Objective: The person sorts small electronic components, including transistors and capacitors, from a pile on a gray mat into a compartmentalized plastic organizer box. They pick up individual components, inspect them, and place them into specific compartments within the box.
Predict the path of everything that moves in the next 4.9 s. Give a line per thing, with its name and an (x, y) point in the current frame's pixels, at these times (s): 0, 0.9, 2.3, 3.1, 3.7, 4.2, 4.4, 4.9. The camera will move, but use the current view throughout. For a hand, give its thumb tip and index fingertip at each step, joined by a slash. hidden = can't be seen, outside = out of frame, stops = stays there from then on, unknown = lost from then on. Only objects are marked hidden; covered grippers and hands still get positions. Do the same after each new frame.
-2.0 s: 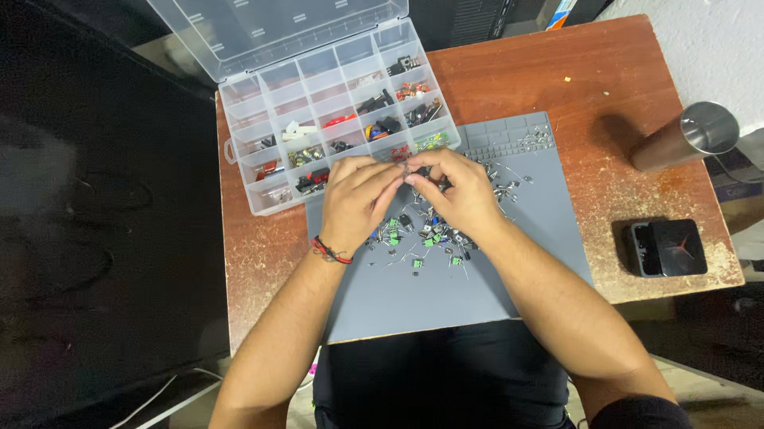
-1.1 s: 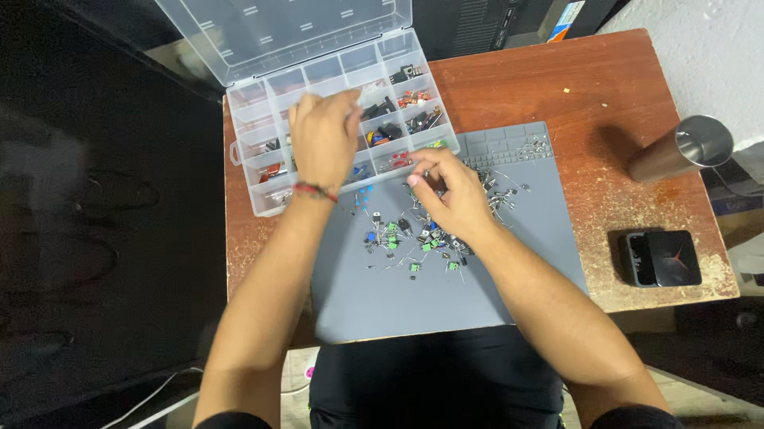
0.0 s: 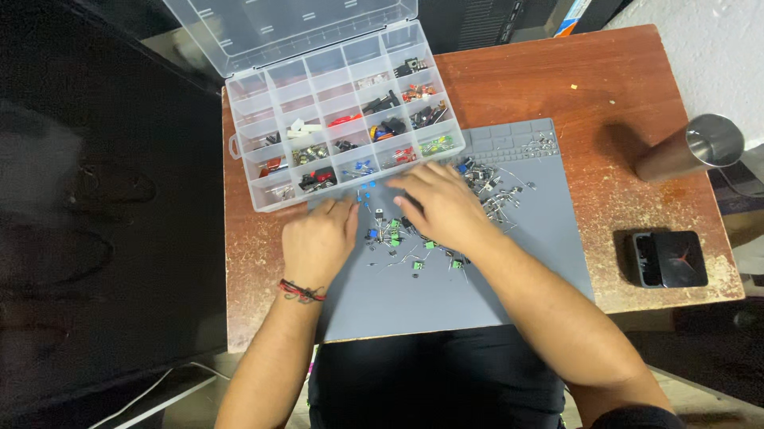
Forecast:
right hand: (399, 197)/(390, 184) (371, 233)/(363, 189) (376, 226)/(374, 187) (375, 232)/(372, 187) (370, 238)/(361, 189) (381, 224)/(378, 215) (385, 221)/(385, 220) (388, 221)/(389, 221)

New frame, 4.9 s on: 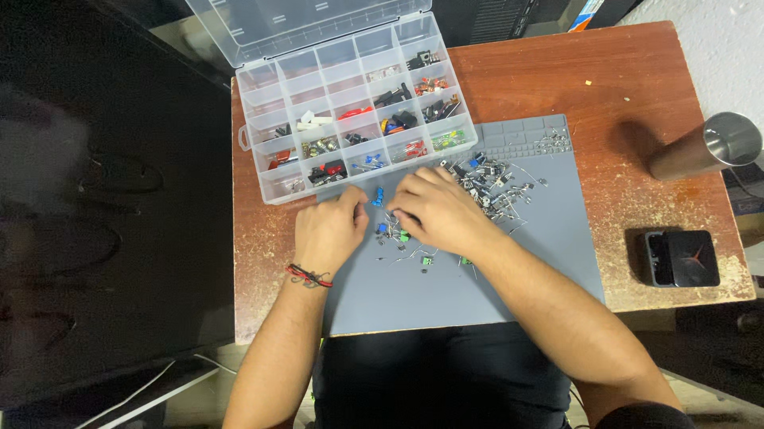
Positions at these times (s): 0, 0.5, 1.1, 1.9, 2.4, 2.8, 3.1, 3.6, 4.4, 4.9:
left hand: (357, 211)/(359, 204) (364, 213)/(365, 206) (372, 211)/(371, 205) (356, 213)/(355, 206) (363, 210)/(362, 204) (364, 210)/(360, 209) (356, 195)/(353, 194) (373, 208)/(367, 204) (368, 208)/(366, 213) (369, 195)/(368, 194)
right hand: (399, 214)/(400, 215) (398, 220)/(403, 218) (401, 214)/(406, 211) (399, 211)/(402, 210) (398, 211)/(403, 211) (398, 211)/(402, 210) (399, 208)/(402, 208) (401, 213)/(404, 211) (395, 256)/(392, 246) (405, 230)/(400, 223)

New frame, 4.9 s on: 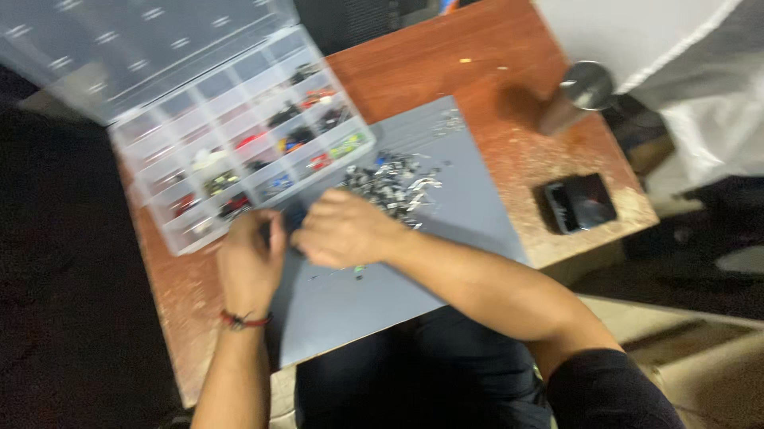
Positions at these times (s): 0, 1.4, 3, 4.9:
tiny thin-leaded component: hidden (282, 231) (175, 199) hidden
left hand: (276, 221)/(275, 220) (272, 239)/(272, 238) (154, 216)/(166, 205) outside/(395, 416)
right hand: (301, 251)/(300, 244) (303, 209)/(307, 209) (304, 209)/(299, 206) (310, 200)/(299, 194)

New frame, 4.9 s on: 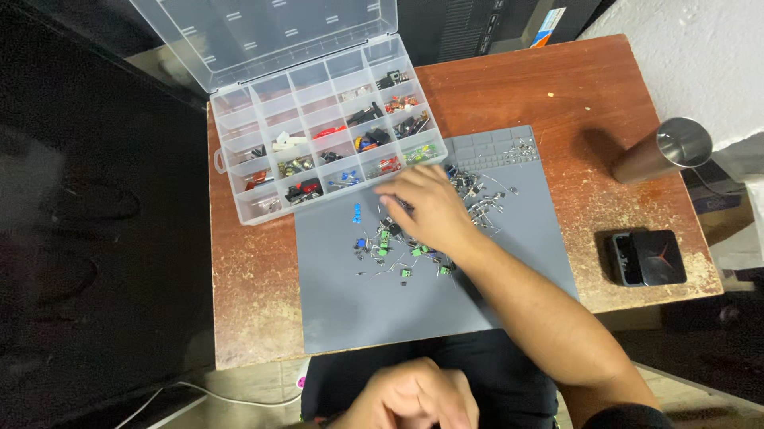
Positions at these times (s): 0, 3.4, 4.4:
left hand: outside/(458, 421) (301, 422)/(321, 420) (380, 198)/(383, 189)
right hand: (386, 197)/(376, 189) (410, 196)/(399, 188) (392, 197)/(392, 189)

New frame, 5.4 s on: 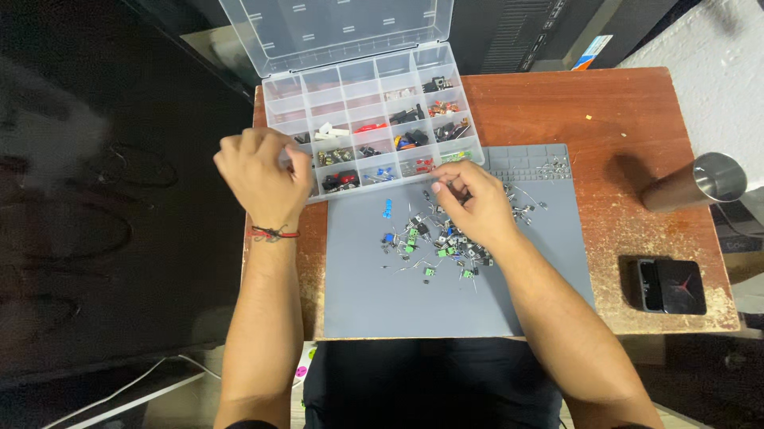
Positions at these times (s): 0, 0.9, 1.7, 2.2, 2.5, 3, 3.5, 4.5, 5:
bunch of blue capacitors: (388, 209) (388, 209) (388, 209) hidden hidden hidden (406, 203) hidden hidden
left hand: (291, 149)/(292, 153) (426, 261)/(409, 229) (391, 222)/(387, 200) (379, 212)/(382, 214) (378, 212)/(380, 219) (387, 212)/(380, 217) (410, 202)/(414, 199) (415, 202)/(421, 194) (414, 204)/(419, 191)
right hand: (440, 185)/(436, 175) (439, 186)/(435, 182) (428, 199)/(423, 195) (426, 200)/(422, 196) (426, 199)/(422, 196) (425, 200)/(421, 197) (421, 207)/(416, 194) (422, 197)/(416, 194) (426, 195)/(420, 195)

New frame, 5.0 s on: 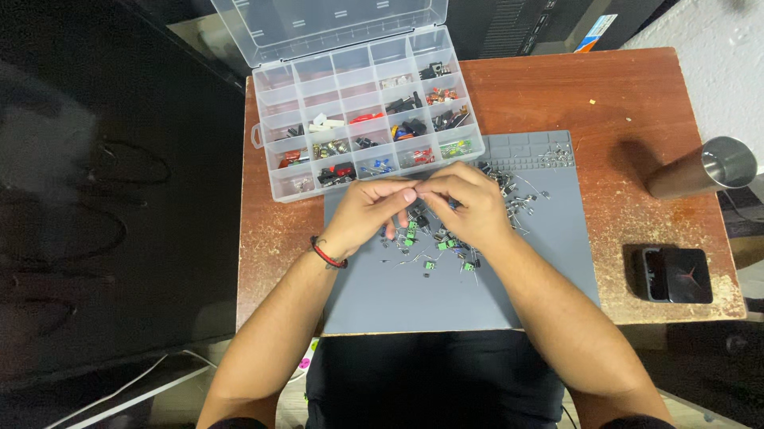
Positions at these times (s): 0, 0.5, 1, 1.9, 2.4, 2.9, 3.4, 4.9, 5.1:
bunch of blue capacitors: hidden (421, 192) hidden hidden hidden (302, 152) stops
left hand: (412, 197)/(416, 183) (410, 194)/(414, 186) (409, 204)/(411, 210) (292, 155)/(271, 158) (301, 144)/(286, 158) (381, 212)/(376, 211) (373, 202)/(371, 207) (376, 201)/(373, 200) (383, 205)/(380, 210)
right hand: (423, 188)/(418, 188) (418, 192)/(418, 186) (411, 206)/(417, 193) (426, 184)/(421, 184) stops

